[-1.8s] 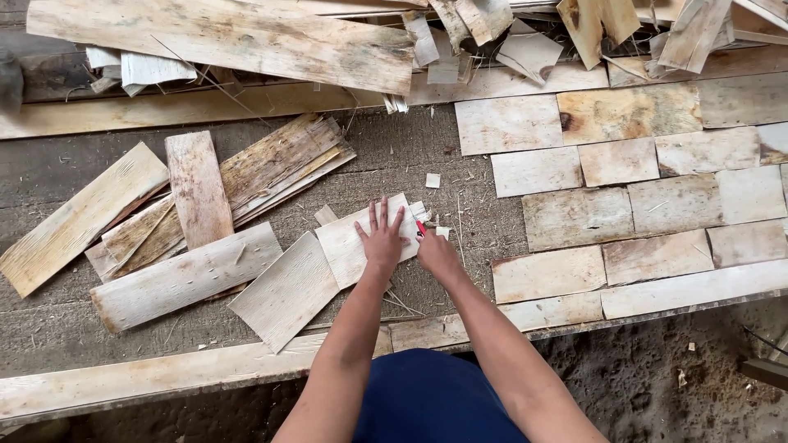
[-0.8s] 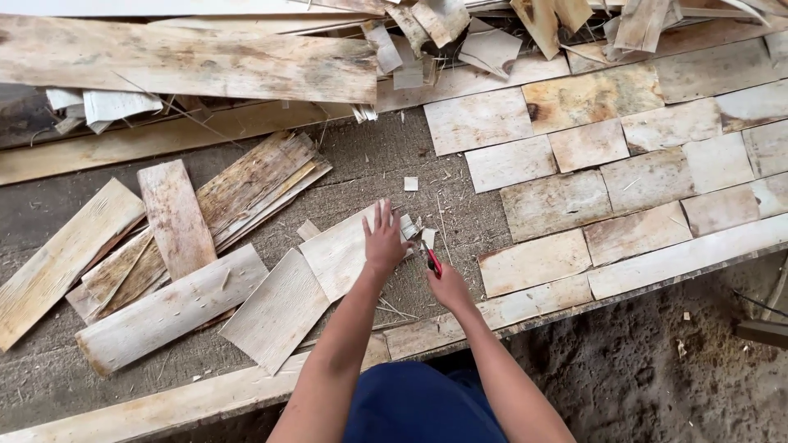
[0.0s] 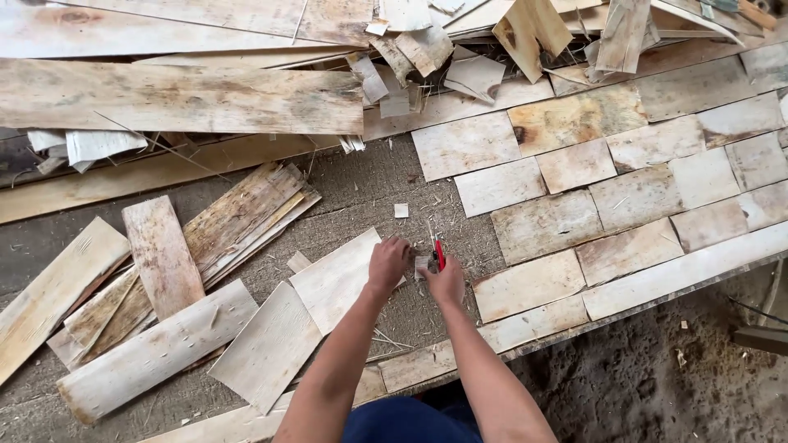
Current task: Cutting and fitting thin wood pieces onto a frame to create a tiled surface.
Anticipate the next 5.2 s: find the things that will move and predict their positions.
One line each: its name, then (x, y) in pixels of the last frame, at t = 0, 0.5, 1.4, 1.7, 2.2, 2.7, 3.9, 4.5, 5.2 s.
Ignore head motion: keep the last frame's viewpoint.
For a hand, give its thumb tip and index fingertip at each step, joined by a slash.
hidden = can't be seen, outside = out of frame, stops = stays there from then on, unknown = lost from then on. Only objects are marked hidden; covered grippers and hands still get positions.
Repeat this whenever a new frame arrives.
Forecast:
red utility knife: (438, 253) (438, 249) (433, 250) (453, 243) (439, 242) (433, 241) (432, 228) (438, 227) (429, 225)
small square wood offcuts: (419, 260) (423, 262) (421, 261) (433, 250) (426, 246) (424, 245) (422, 232) (430, 237) (417, 235)
left hand: (412, 248)/(409, 251) (406, 221)/(407, 212) (409, 222)/(408, 218) (417, 229)/(418, 229) (416, 227)/(419, 229) (417, 233)/(418, 229) (400, 235)/(403, 224) (408, 229)/(406, 228) (416, 228)/(415, 228)
right hand: (416, 272)/(437, 267) (418, 270)/(429, 265) (422, 263)/(425, 259) (434, 256)/(440, 255) (422, 260)/(432, 256) (422, 260)/(428, 259) (416, 245)/(422, 249) (422, 242)/(426, 245) (417, 236)/(420, 239)

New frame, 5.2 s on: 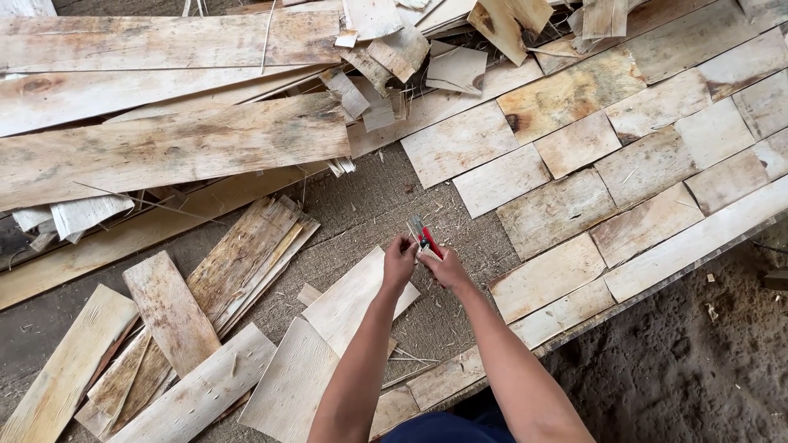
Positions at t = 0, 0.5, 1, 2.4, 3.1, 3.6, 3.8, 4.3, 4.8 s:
red utility knife: (430, 241) (440, 247) (428, 252) (395, 178) (429, 273) (460, 290) (483, 284) (496, 258) (510, 256)
wide pale veneer rectangle with a yellowish face: (358, 299) (358, 299) (358, 299) (362, 296) (382, 319) (411, 321) (421, 324) (424, 290) (429, 297)
small square wood offcuts: (420, 249) (417, 253) (419, 256) (306, 98) stops
left hand: (417, 244)/(415, 244) (418, 254)/(417, 254) (417, 276)/(416, 271) (358, 303)/(341, 276) (368, 314)/(358, 310) (405, 330)/(395, 321) (415, 334)/(407, 323) (382, 354)/(383, 339) (387, 339)/(394, 335)
right hand: (418, 255)/(422, 257) (430, 250)/(430, 261) (409, 262)/(407, 267) (381, 188)/(381, 200) (409, 301)/(428, 276) (450, 311)/(457, 291) (466, 311)/(469, 295) (482, 279)/(487, 268) (492, 271)/(501, 268)

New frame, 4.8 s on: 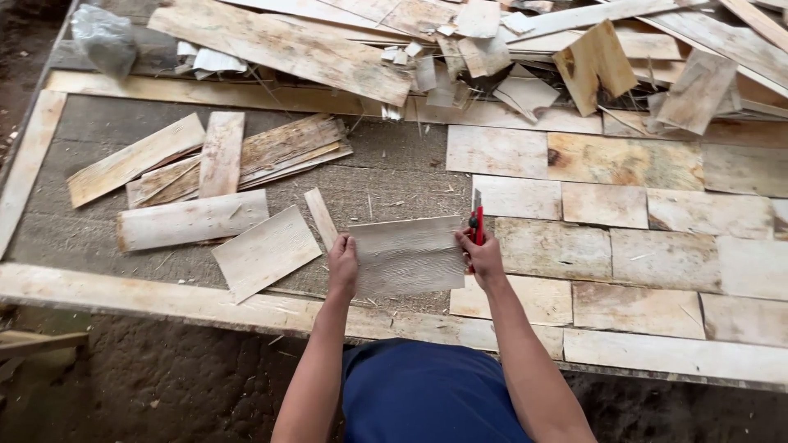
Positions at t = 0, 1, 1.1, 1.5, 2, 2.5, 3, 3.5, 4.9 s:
red utility knife: (477, 225) (481, 244) (492, 239) (502, 235) (516, 228) (516, 226) (518, 226) (518, 227) (590, 306)
wide pale veneer rectangle with a yellowish face: (405, 256) (420, 240) (422, 233) (431, 239) (444, 234) (449, 235) stops
left hand: (347, 239)/(354, 239) (370, 222)/(381, 221) (362, 219)/(376, 210) (388, 247)/(381, 230) (405, 246)/(398, 230) (410, 250)/(403, 233) (411, 250)/(406, 234) (412, 253)/(405, 234) (454, 298)/(452, 284)
right hand: (454, 229)/(464, 233) (456, 254)/(464, 258) (463, 246)/(473, 247) (479, 243)/(482, 238) (494, 236)/(497, 231) (495, 235)/(499, 230) (497, 235)/(501, 231) (497, 238)/(500, 234) (570, 314)/(574, 310)

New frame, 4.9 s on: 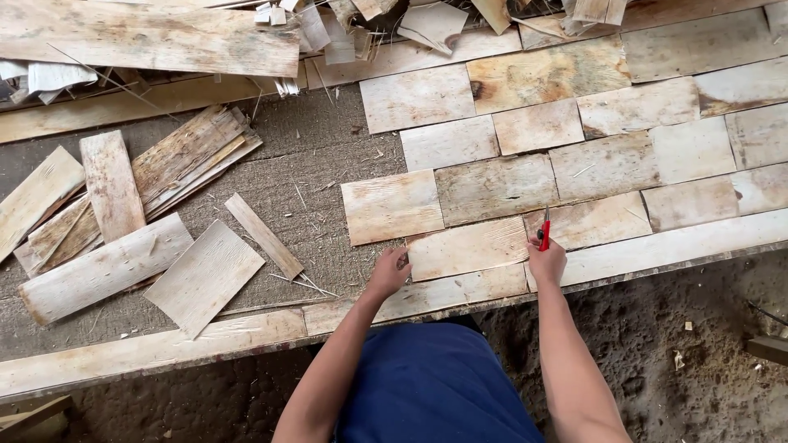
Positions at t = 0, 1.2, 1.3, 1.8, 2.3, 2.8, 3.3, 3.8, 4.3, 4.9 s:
red utility knife: (544, 234) (544, 234) (545, 234) (545, 234) (506, 210) (456, 188) (456, 188) (440, 178) (394, 199) (394, 209)
wide pale veneer rectangle with a yellowish face: (393, 207) (393, 207) (393, 207) (393, 207) (393, 207) (393, 202) (392, 202) (369, 200) (345, 194) (338, 228)
left hand: (411, 266)/(406, 251) (410, 271)/(406, 250) (410, 271)/(406, 250) (411, 271)/(406, 251) (380, 250)/(377, 237) (362, 233)/(345, 218) (362, 236)/(346, 218) (336, 234)/(327, 226) (355, 253)/(340, 246) (320, 265)/(309, 255)
right hand: (527, 246)/(530, 241) (529, 246)/(530, 241) (528, 247)/(530, 241) (528, 247)/(529, 240) (484, 221)/(488, 220) (441, 202)/(443, 197) (442, 204)/(443, 199) (423, 190)/(425, 186) (369, 202)/(376, 199) (366, 217)/(371, 215)

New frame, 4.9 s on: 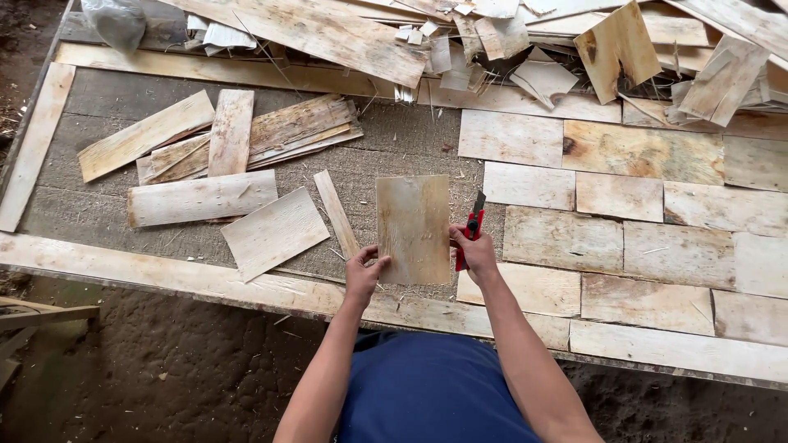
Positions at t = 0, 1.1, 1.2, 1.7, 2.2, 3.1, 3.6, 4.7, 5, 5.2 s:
red utility knife: (472, 228) (478, 228) (475, 228) (457, 224) (470, 230) (447, 242) (447, 230) (425, 169) (419, 167) (419, 166)
wide pale veneer rectangle with a yellowish face: (412, 230) (416, 227) (414, 228) (398, 255) (401, 221) (400, 232) (401, 222) (396, 210) stops
left hand: (388, 257)/(380, 245) (390, 252)/(382, 243) (387, 255)/(380, 244) (359, 236)/(378, 227) (359, 206)/(350, 193) (388, 242)/(365, 213) (384, 235)/(370, 208) (412, 217)/(412, 184) stops
right hand: (445, 227)/(448, 227) (449, 232)/(454, 225) (445, 233)/(452, 227) (432, 239)/(444, 243) (449, 227)/(452, 229) (429, 256)/(432, 249) (431, 242)/(434, 236) (416, 172)/(432, 176) (410, 172)/(424, 180) (411, 173)/(424, 181)

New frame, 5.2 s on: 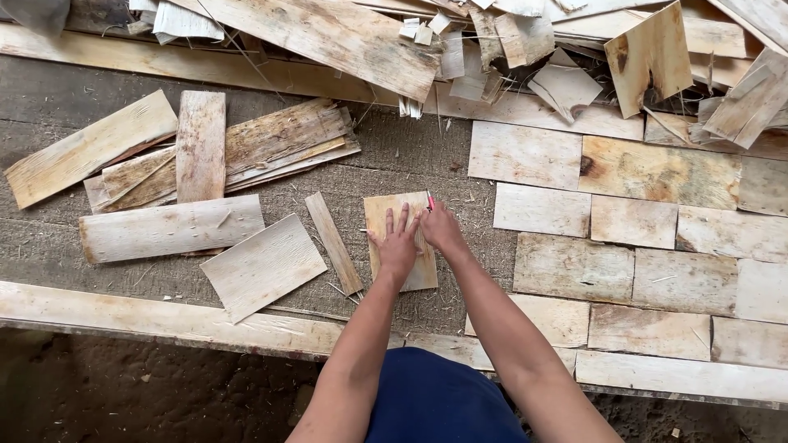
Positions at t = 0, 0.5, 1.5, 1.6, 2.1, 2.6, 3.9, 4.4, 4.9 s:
red utility knife: (430, 202) (429, 201) (430, 212) (431, 213) (432, 224) (433, 234) (435, 253) (436, 263) (437, 269)
left hand: (420, 253)/(421, 216) (419, 251)/(420, 216) (416, 251)/(420, 215) (416, 250)/(420, 214) (414, 252)/(421, 216) (416, 253)/(421, 215) (425, 262)/(427, 230) (425, 258)/(427, 225) (428, 267)/(427, 236)
right hand: (422, 213)/(434, 215) (420, 214)/(431, 217) (421, 224)/(432, 226) (421, 224)/(432, 225) (424, 235)/(435, 236) (427, 244)/(436, 246) (425, 265)/(437, 268) (430, 276)/(439, 277) (431, 281)/(441, 281)

